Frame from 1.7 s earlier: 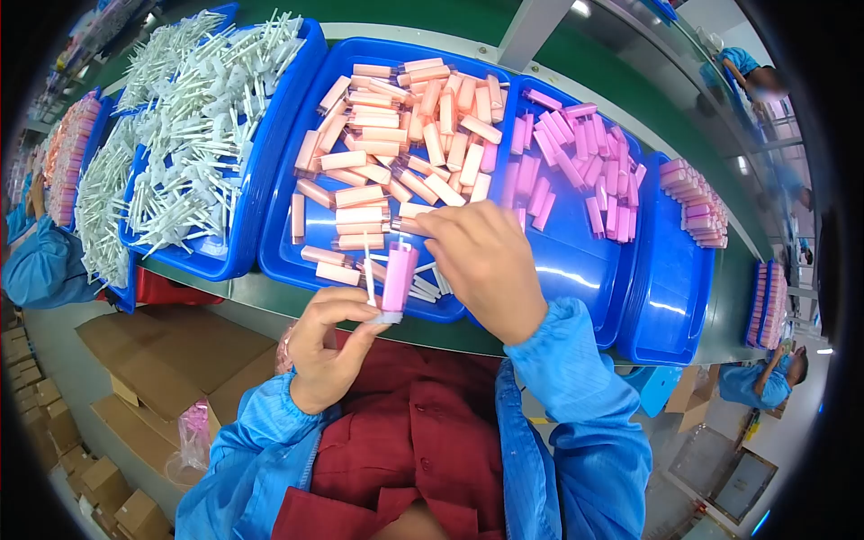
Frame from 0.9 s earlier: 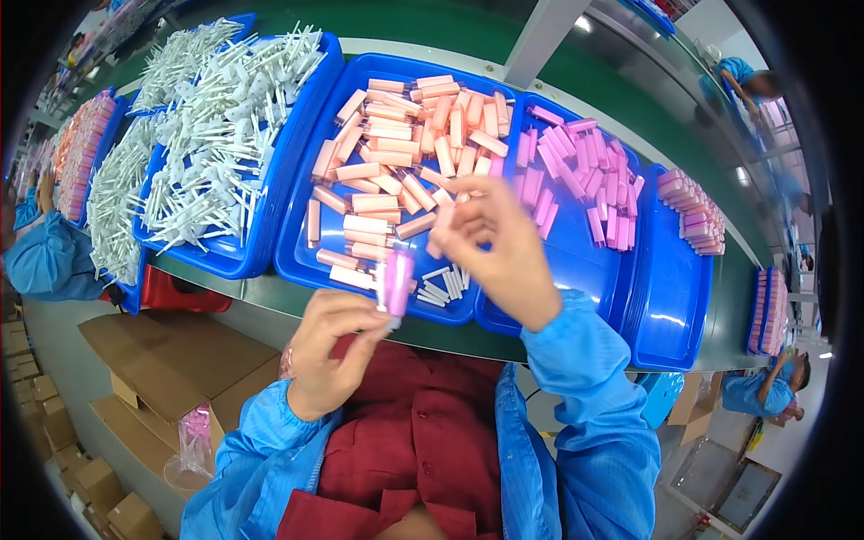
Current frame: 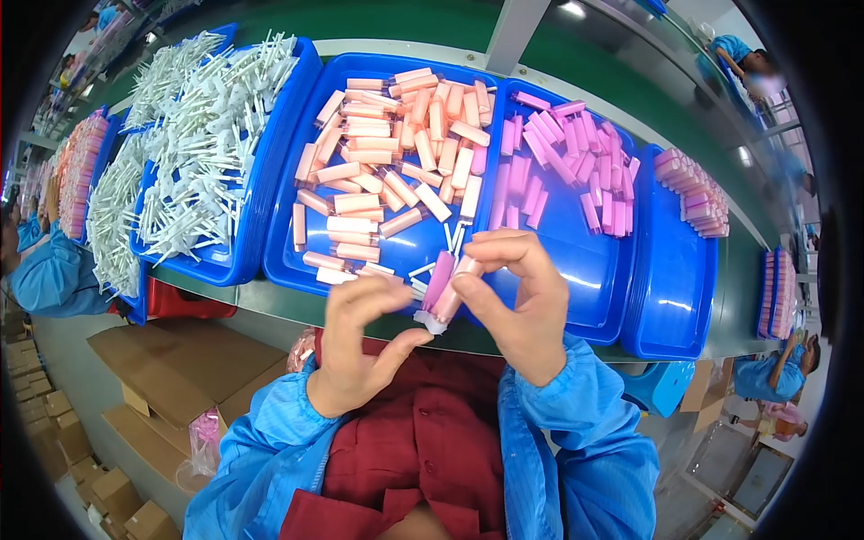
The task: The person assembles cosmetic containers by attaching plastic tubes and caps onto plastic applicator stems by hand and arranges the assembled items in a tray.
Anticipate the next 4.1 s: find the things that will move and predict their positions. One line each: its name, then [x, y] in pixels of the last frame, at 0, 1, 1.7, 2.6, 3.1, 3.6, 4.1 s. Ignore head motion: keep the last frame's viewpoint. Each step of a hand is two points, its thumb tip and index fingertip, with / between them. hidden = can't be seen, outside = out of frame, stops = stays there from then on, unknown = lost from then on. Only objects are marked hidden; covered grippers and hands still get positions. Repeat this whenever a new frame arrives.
white applicator stem with pink tubes: [437, 292] [468, 315] [704, 199] hidden hidden hidden hidden
peach tube: [458, 288] [486, 314] hidden hidden hidden hidden hidden
white three-prong applicator stem: hidden hidden hidden hidden hidden [393, 246] [484, 322]
pink tube: hidden hidden hidden hidden [591, 209] [547, 256] [537, 266]
left hand: [423, 333]/[401, 286] [479, 337]/[492, 320] [469, 319]/[486, 282] [213, 86]/[207, 71] [187, 89]/[190, 68] [370, 271]/[375, 225] [470, 344]/[471, 325]
right hand: [454, 285]/[471, 253] [462, 357]/[470, 280] [703, 199]/[712, 193] [713, 206]/[727, 193] [587, 218]/[597, 203] [562, 279]/[551, 257] [546, 261]/[541, 234]

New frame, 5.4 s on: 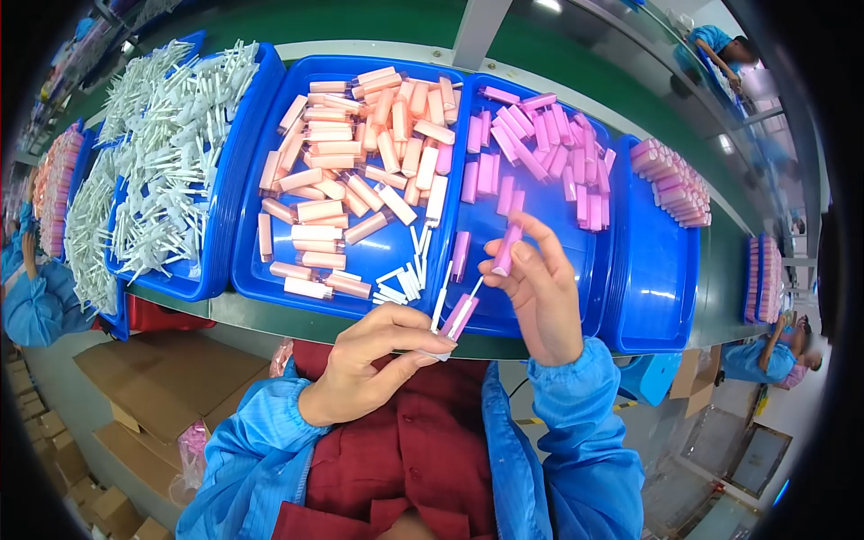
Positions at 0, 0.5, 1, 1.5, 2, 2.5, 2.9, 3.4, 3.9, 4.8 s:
white three-prong applicator stem: [437, 340] [430, 338] [306, 299] [397, 351] [424, 361] [422, 400] [451, 371] hidden hidden hidden
pink tube: [459, 317] [450, 315] [318, 265] [421, 326] [447, 338] [453, 350] [434, 331] [481, 369] hidden hidden
pink tube: [506, 251] [477, 282] [312, 266] [409, 326] [437, 338] hidden hidden hidden hidden hidden
peach tube: [365, 227] [365, 227] [401, 228] [448, 231] [447, 298] [434, 355] hidden hidden hidden hidden
left hand: [430, 358]/[447, 342] [420, 350]/[437, 334] [313, 316]/[296, 302] [386, 371]/[392, 357] [410, 367]/[415, 351] [404, 357]/[465, 360] [449, 337]/[472, 315] [488, 383]/[502, 366] [457, 353]/[465, 325] [442, 338]/[453, 320]
right hand: [521, 244]/[512, 216] [474, 285]/[480, 248] [371, 246]/[366, 225] [455, 236]/[442, 195] [459, 295]/[452, 253] [453, 358]/[434, 314] [444, 378]/[445, 307] [501, 372]/[499, 341] [673, 182]/[681, 178] [600, 156]/[626, 125]

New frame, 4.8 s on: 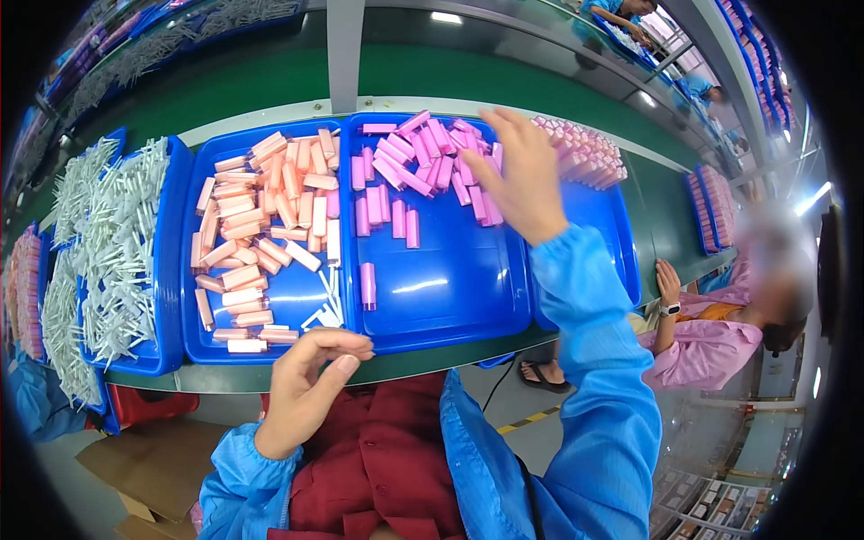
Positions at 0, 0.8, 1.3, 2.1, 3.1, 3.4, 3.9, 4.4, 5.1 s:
white three-prong applicator stem: hidden hidden hidden [336, 323] [351, 345] [345, 349] [369, 363] [353, 361] [265, 373]
pink tube: hidden hidden hidden [427, 259] [373, 316] [359, 320] [388, 339] [365, 343] [268, 345]
pink tube: hidden hidden hidden [401, 288] [399, 284] [399, 282] [401, 280] [376, 316] [265, 347]
peach tube: [302, 255] [302, 255] [302, 255] [302, 255] [302, 255] [302, 255] [302, 255] [302, 255] [286, 267]
left hand: [353, 361]/[360, 343] [123, 328]/[117, 312] [92, 266]/[88, 243] [329, 353]/[322, 322] [357, 365]/[342, 348] [352, 366]/[347, 351] [368, 382]/[372, 367] [350, 373]/[350, 356] [271, 390]/[257, 383]
right hand: [470, 153]/[488, 115] [404, 208]/[415, 170] [434, 266]/[435, 233] [423, 281]/[423, 231] [387, 315]/[381, 274] [409, 293]/[410, 271] [409, 274]/[399, 245] [375, 321]/[377, 279] [295, 279]/[271, 250]

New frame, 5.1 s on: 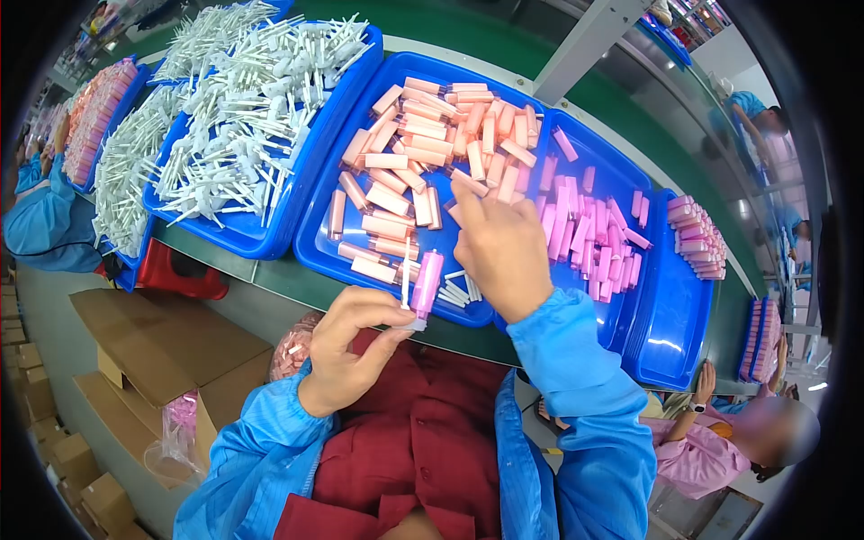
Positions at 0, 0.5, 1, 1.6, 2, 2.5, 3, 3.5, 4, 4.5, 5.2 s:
white three-prong applicator stem: [410, 310] [487, 344] [489, 367] [501, 373] hidden hidden hidden hidden hidden hidden hidden
pink tube: [431, 283] [512, 323] [524, 331] [486, 334] [505, 348] [696, 253] [688, 242] hidden hidden hidden hidden
pink tube: [423, 283] [503, 320] hidden hidden hidden hidden hidden hidden hidden hidden hidden
peach tube: [456, 213] [515, 274] [510, 323] [518, 339] [524, 349] hidden hidden hidden hidden hidden hidden
left hand: [403, 330]/[402, 319] [471, 358]/[490, 346] [477, 377]/[482, 302] [502, 347]/[529, 337] [511, 368]/[529, 344] [505, 327]/[519, 296] [490, 328]/[504, 307] [493, 326]/[508, 308] [461, 314]/[473, 295] [481, 316]/[492, 300] [483, 315]/[494, 303]
right hand: [467, 230]/[460, 190] [531, 274]/[518, 232] [513, 340]/[519, 278] [493, 373]/[497, 305] [524, 377]/[530, 323] [707, 257]/[714, 251] [683, 240]/[697, 236] [608, 233]/[627, 213] [667, 218]/[684, 210] [702, 237]/[705, 240] [703, 237]/[708, 238]

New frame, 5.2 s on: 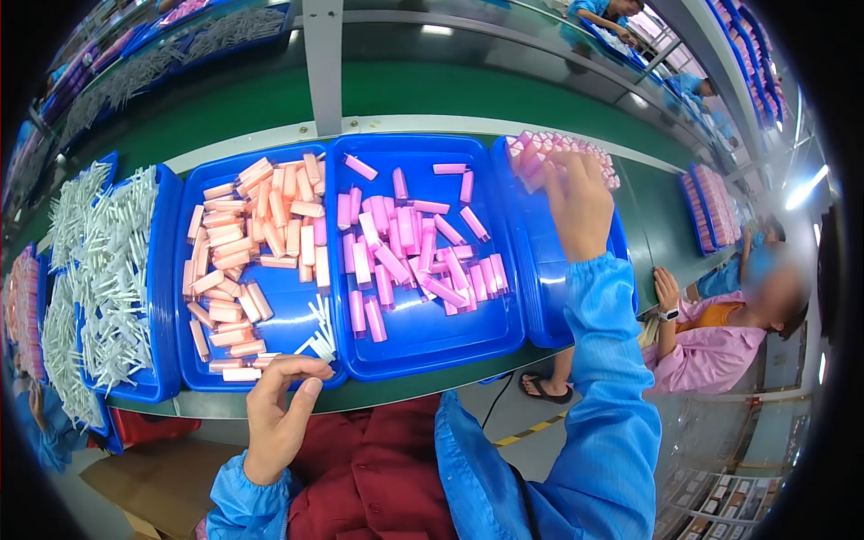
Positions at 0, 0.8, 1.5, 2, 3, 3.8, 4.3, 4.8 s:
white three-prong applicator stem: hidden hidden [105, 275] [196, 363] [335, 372] [386, 381] [361, 385] [263, 391]
pink tube: hidden hidden [370, 320] [347, 319] [359, 346] [391, 361] [366, 358] [264, 356]
pink tube: hidden hidden hidden hidden hidden [426, 290] [389, 329] [259, 359]
left hand: [315, 382]/[319, 368] [104, 329]/[99, 314] [98, 285]/[99, 262] [209, 378]/[186, 363] [342, 387]/[319, 374] [380, 407]/[382, 390] [365, 402]/[355, 389] [272, 402]/[253, 399]
right hand: [548, 167]/[556, 164] [468, 254]/[465, 236] [370, 329]/[364, 294] [357, 337]/[371, 326] [359, 357]/[358, 308] [425, 280]/[423, 250] [382, 325]/[385, 289] [282, 290]/[259, 269]

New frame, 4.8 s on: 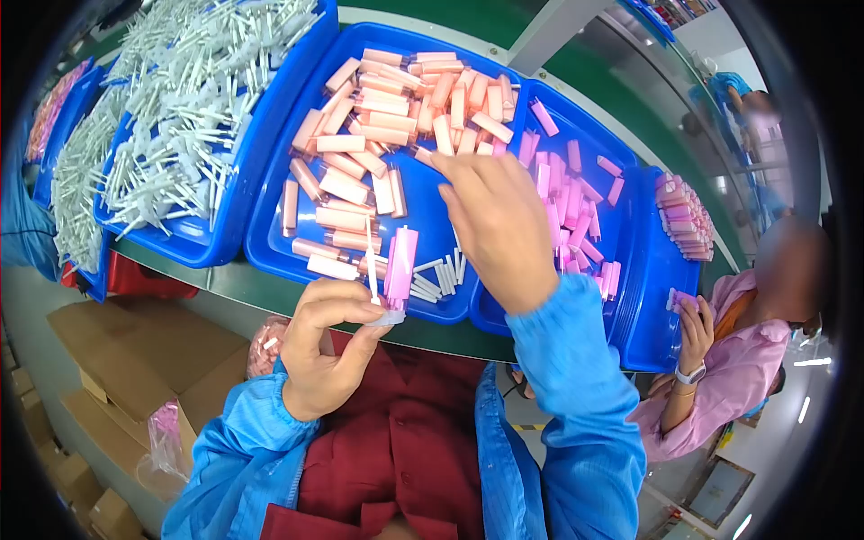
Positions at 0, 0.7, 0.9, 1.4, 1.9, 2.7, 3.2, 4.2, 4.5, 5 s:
white three-prong applicator stem: [382, 305] [454, 347] [477, 351] [506, 384] [501, 375] hidden hidden hidden hidden hidden
pink tube: [404, 263] [480, 324] [503, 324] [514, 330] [478, 338] [691, 238] hidden hidden hidden hidden
pink tube: [396, 265] [465, 319] [490, 317] hidden hidden hidden hidden hidden hidden hidden
peach tube: hidden [502, 240] [515, 275] [529, 341] hidden hidden hidden hidden hidden hidden
left hand: [382, 322]/[370, 313] [436, 367]/[450, 353] [460, 363]/[472, 347] [509, 357]/[522, 329] [497, 358]/[510, 337] [503, 365]/[522, 326] [495, 364]/[513, 334] [496, 363]/[510, 336] [638, 353]/[645, 304] [679, 235]/[676, 208]
right hand: [457, 197]/[445, 161] [520, 225]/[503, 195] [519, 276]/[508, 234] [534, 341]/[537, 304] [482, 370]/[498, 306] [697, 247]/[707, 237] [678, 211]/[695, 208] [677, 192]/[684, 179] [677, 193]/[691, 180] [704, 216]/[715, 205]

